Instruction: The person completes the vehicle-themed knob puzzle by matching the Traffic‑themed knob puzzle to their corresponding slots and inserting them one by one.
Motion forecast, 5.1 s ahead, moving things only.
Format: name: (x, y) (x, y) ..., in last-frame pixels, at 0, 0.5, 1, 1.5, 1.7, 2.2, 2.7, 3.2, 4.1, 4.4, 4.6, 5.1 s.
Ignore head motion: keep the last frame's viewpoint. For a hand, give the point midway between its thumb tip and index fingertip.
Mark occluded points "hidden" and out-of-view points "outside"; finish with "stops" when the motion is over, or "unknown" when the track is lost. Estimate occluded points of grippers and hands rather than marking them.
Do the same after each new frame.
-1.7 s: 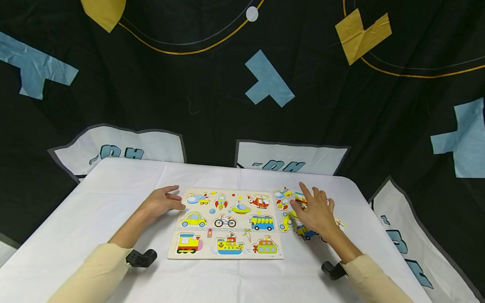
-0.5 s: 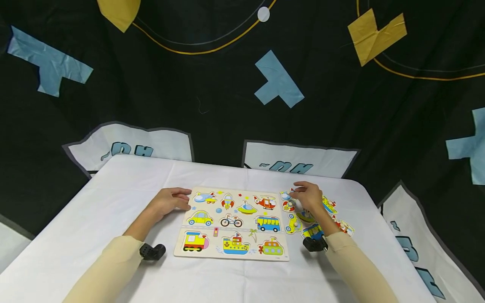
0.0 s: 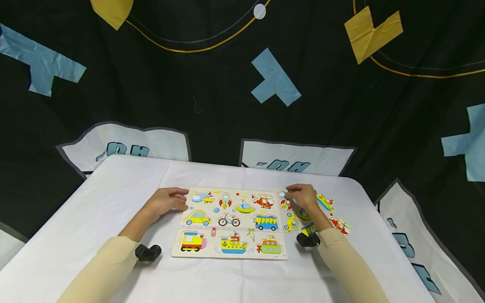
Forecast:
airplane puzzle piece: (285, 194) (286, 195) (285, 194) (282, 192) (277, 189) (255, 186) (230, 189) (209, 194) (199, 198) stops
right hand: (281, 190) (280, 190) (279, 190) (276, 186) (271, 184) (248, 183) (224, 186) (205, 191) (195, 194) (195, 194) (195, 194) (204, 188)

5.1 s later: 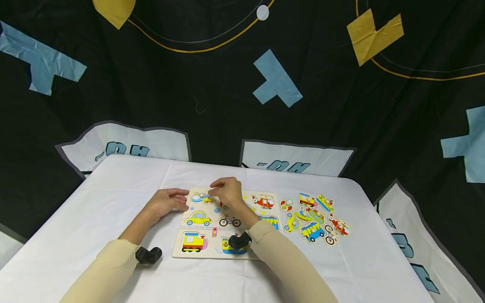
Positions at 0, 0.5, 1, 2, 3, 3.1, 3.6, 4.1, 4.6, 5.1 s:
rocket puzzle piece: (287, 205) (287, 205) (287, 205) (287, 205) (287, 203) (286, 202) (275, 198) (257, 196) (239, 199) (228, 201)
right hand: (205, 189) (229, 184) (257, 186) (280, 201) (281, 200) (280, 198) (268, 193) (250, 191) (233, 194) (223, 196)

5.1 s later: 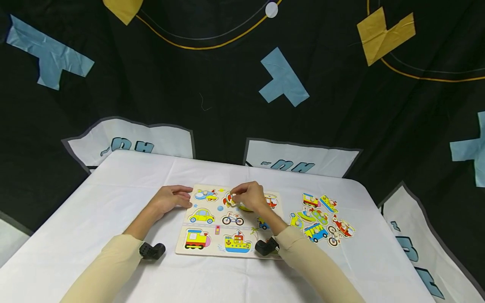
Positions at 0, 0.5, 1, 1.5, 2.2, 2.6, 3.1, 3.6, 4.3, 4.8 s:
right hand: (226, 195) (222, 197) (221, 198) (222, 198) (233, 192) (250, 191) (271, 193) (290, 198) (299, 209) (300, 213)

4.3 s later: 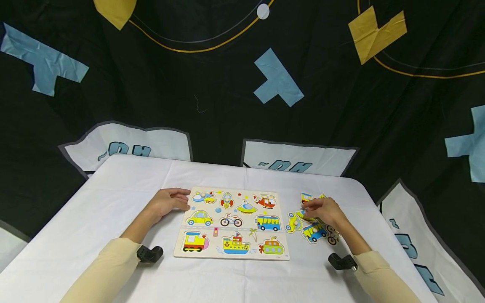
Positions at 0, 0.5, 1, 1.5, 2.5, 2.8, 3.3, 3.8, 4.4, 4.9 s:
yellow flying saucer puzzle piece: (304, 215) (304, 215) (304, 215) (296, 211) (255, 205) (248, 207) stops
right hand: (297, 209) (298, 213) (299, 212) (289, 208) (251, 200) (243, 204) (241, 206) (240, 206) (243, 205) (262, 198)

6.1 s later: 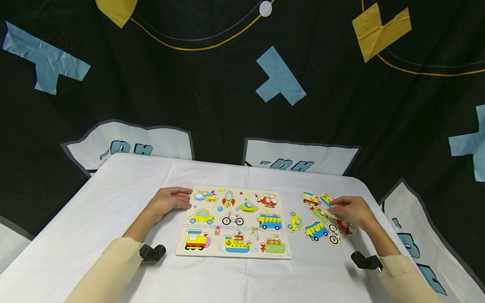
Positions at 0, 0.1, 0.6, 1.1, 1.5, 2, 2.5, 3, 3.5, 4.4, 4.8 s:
red helicopter puzzle piece: (343, 225) (343, 225) (343, 225) (343, 224) (343, 224) (343, 223) (339, 217) (321, 208) (301, 203) (268, 199) (266, 200)
right hand: (323, 206) (326, 208) (334, 216) (335, 220) (335, 221) (335, 221) (331, 215) (313, 207) (293, 200) (263, 197) (259, 196)

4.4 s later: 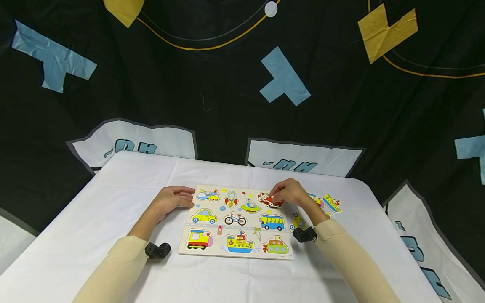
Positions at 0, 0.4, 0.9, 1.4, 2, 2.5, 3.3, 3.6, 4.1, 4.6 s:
right hand: (266, 197) (262, 197) (261, 198) (262, 198) (277, 202) (287, 212) (293, 222) stops

